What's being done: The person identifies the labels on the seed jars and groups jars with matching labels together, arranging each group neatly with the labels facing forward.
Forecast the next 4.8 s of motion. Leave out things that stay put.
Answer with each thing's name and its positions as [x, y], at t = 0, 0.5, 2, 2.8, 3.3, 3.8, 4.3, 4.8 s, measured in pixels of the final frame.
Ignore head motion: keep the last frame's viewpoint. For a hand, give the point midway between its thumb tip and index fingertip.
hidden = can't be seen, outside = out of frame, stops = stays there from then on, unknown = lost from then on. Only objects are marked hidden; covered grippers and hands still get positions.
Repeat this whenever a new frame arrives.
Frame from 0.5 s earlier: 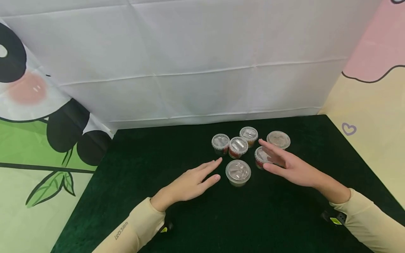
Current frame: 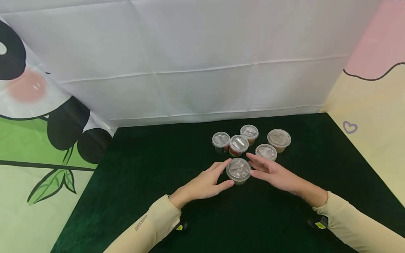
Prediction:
clear jar with yellow label: [239, 171] [238, 170] [238, 170] [237, 151] [235, 143] [233, 145] stops
left hand: [226, 169] [228, 165] [229, 167] [226, 149] [223, 142] [223, 146] [222, 147] [219, 145]
right hand: [244, 161] [240, 166] [239, 166] [237, 148] [237, 138] unknown

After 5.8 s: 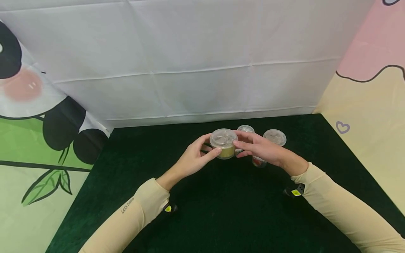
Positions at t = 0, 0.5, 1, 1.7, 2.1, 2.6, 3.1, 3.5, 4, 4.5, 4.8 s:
left hand: [212, 141] [210, 140] [210, 141] [207, 141] [206, 141] [211, 144] [209, 143] [207, 140] [207, 140] [202, 139] [202, 140]

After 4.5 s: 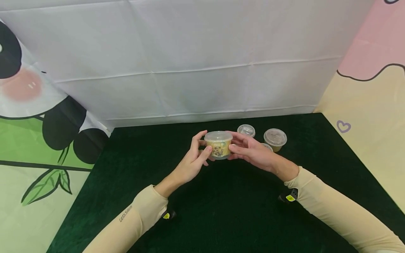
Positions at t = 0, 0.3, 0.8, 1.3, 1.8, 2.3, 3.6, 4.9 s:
clear jar with yellow label: [218, 145] [217, 144] [215, 145] [212, 146] [210, 146] [204, 147] [171, 140] [169, 144]
left hand: [203, 139] [203, 140] [201, 139] [197, 140] [195, 141] [190, 142] [159, 140] [157, 141]
right hand: [222, 139] [222, 136] [219, 138] [216, 138] [214, 139] [208, 140] [173, 136] [173, 141]

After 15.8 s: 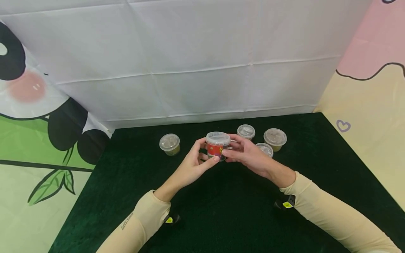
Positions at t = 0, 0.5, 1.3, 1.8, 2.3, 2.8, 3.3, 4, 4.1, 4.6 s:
clear jar with red label: [218, 145] [217, 145] [217, 144] [217, 145] [215, 145] [215, 145] [214, 146] [213, 145] [213, 146] [210, 147]
left hand: [208, 147] [204, 144] [207, 145] [207, 145] [205, 147] [200, 144] [201, 145] [200, 144] stops

